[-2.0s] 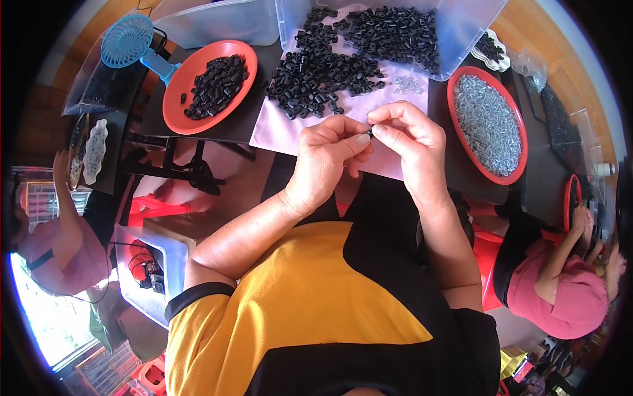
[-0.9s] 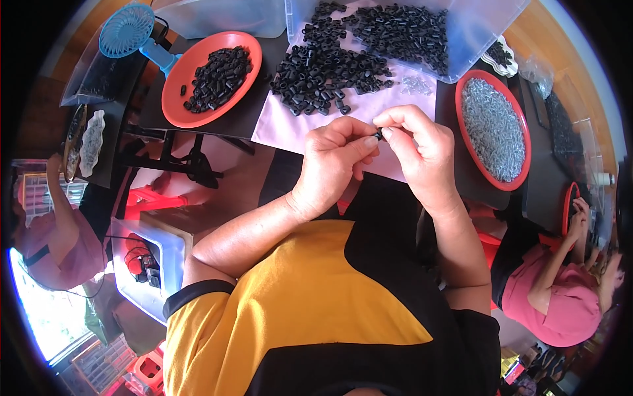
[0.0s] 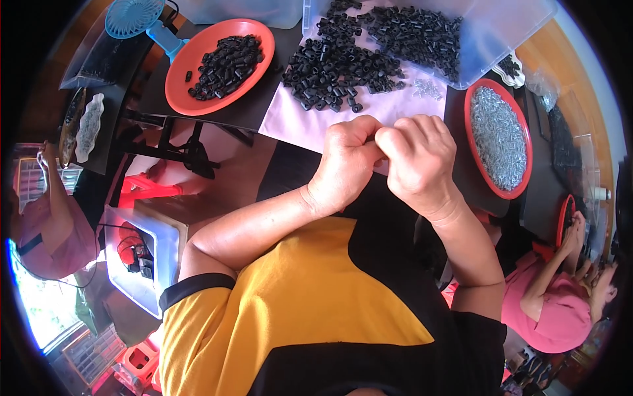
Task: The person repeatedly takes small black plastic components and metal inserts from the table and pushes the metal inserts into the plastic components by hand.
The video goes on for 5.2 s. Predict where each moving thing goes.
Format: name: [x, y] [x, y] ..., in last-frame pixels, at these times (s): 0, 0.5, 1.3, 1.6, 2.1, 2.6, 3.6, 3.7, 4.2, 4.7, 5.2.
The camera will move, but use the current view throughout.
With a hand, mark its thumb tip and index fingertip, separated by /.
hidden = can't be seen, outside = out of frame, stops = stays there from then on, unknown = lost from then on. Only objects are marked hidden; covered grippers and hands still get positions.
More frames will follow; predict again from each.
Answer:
small black plastic component: hidden hidden hidden hidden hidden hidden [392, 134] [392, 136] [387, 131] [380, 124] [377, 128]
left hand: [389, 147]/[390, 147] [387, 142]/[389, 144] [373, 143]/[380, 140] [374, 139]/[384, 132] [377, 137]/[387, 135] [371, 134]/[385, 131] [385, 133]/[388, 141] [386, 137]/[388, 143] [389, 138]/[393, 143] [372, 135]/[380, 137] [358, 136]/[372, 139]
right hand: [387, 145]/[389, 144] [407, 138]/[397, 136] [379, 150]/[377, 127] [377, 148]/[378, 124] [382, 146]/[387, 122] [378, 147]/[386, 127] [408, 126]/[399, 119] [407, 130]/[399, 122] [394, 145]/[390, 128] [371, 135]/[371, 123] [360, 150]/[358, 133]

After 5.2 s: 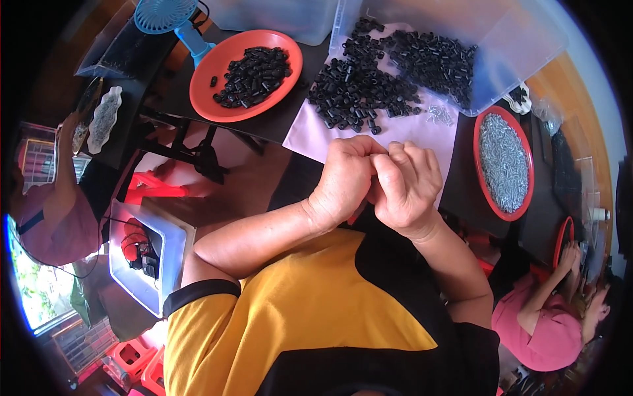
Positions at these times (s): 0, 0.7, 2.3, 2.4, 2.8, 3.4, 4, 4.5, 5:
left hand: [376, 157]/[389, 161] [382, 156]/[389, 159] [379, 136]/[382, 130] [382, 130]/[386, 124] [386, 116]/[396, 111] [390, 101]/[393, 98] [388, 102]/[390, 97] [393, 107]/[395, 100] [395, 105]/[397, 100]
right hand: [379, 170]/[380, 155] [397, 160]/[399, 143] [430, 120]/[429, 116] [431, 122]/[429, 118] [436, 135]/[438, 133] [420, 139]/[421, 136] [427, 137]/[425, 131] [426, 136]/[430, 128] [429, 136]/[434, 127]

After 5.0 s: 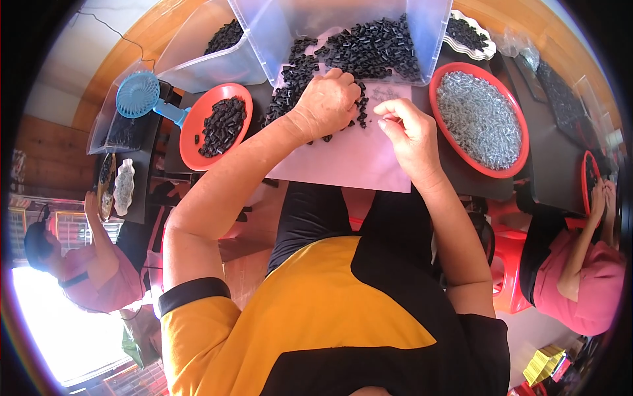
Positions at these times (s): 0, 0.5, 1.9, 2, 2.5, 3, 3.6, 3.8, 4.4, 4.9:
small black plastic component: hidden [372, 121] [373, 152] [368, 152] [358, 157] [353, 148] [358, 149] [357, 150] [356, 142] [354, 148]
left hand: [349, 105]/[349, 100] [363, 127]/[366, 119] [334, 168]/[349, 169] [337, 165]/[350, 165] [355, 161]/[358, 162] [347, 151]/[354, 152] stops
right hand: [384, 122]/[382, 111] [384, 123]/[378, 108] [376, 157]/[379, 144] [372, 158]/[375, 144] [372, 131]/[373, 125] [362, 155]/[358, 143] [378, 123]/[380, 118] [375, 124]/[375, 119] [362, 137]/[360, 136] [359, 141]/[356, 134]

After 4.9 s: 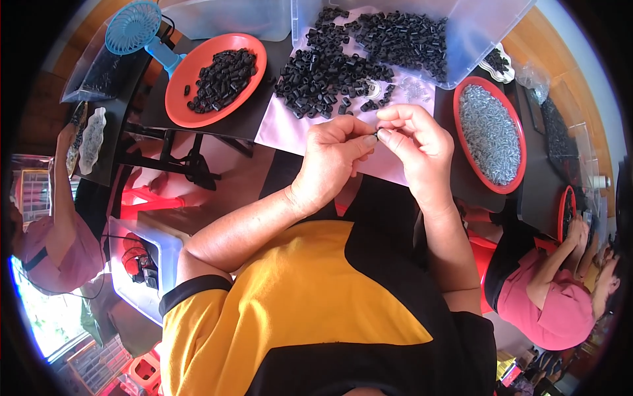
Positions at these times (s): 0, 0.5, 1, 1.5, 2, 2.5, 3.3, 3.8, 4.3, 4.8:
left hand: [372, 138]/[374, 137] [374, 137]/[377, 137] [378, 140]/[380, 141] [376, 144]/[379, 146] [368, 152]/[381, 146] [253, 68]/[255, 66] [383, 137]/[382, 135] [360, 136]/[363, 133] [351, 142]/[361, 135] [343, 145]/[350, 142]
right hand: [384, 128]/[384, 120] [396, 130]/[387, 120] [393, 139]/[382, 137] [380, 150]/[376, 136] [371, 156]/[371, 136] [381, 107]/[377, 99] [410, 129]/[409, 121] [414, 109]/[411, 99] [414, 113]/[410, 107] [417, 117]/[411, 106]

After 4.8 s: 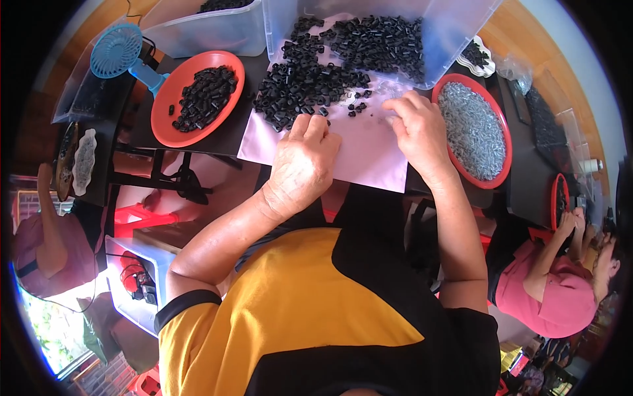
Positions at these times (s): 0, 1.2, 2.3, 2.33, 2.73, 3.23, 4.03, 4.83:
small black plastic component: hidden hidden [354, 150] [354, 149] [362, 148] [357, 143] [343, 131] [360, 132]
left hand: [323, 154]/[329, 150] [327, 155]/[335, 147] [349, 154]/[341, 138] [349, 154]/[340, 138] [356, 146]/[350, 134] [352, 147]/[356, 145] [336, 132]/[342, 135] [355, 133]/[356, 136]
right hand: [396, 119]/[389, 109] [369, 148]/[366, 143] [367, 153]/[362, 145] [366, 153]/[362, 145] [365, 155]/[365, 140] [393, 113]/[390, 107] [365, 114]/[359, 108] [373, 123]/[370, 119]

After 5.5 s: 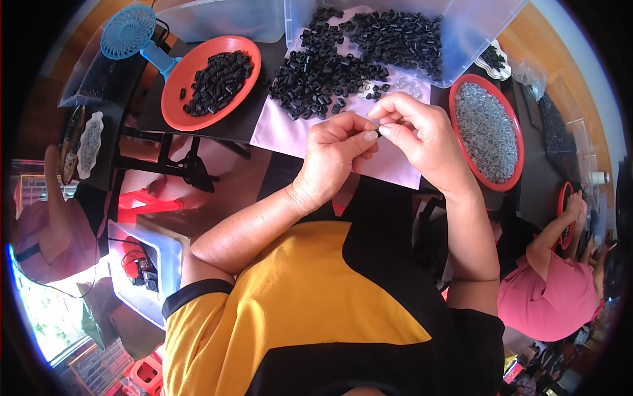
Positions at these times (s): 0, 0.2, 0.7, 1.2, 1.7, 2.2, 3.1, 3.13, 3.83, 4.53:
left hand: [372, 133]/[374, 136] [374, 134]/[377, 133] [378, 140]/[379, 139] [371, 134]/[374, 138] [336, 135]/[352, 129] [229, 59]/[230, 58] [374, 129]/[376, 121] [376, 129]/[379, 121] [394, 127]/[394, 123] [398, 125]/[401, 118]
right hand: [384, 127]/[379, 115] [391, 127]/[381, 120] [380, 138]/[383, 132] [371, 142]/[371, 131] [340, 149]/[344, 127] [405, 105]/[405, 102] [399, 122]/[401, 119] [400, 123]/[402, 119] [408, 121]/[408, 112] [416, 118]/[412, 107]

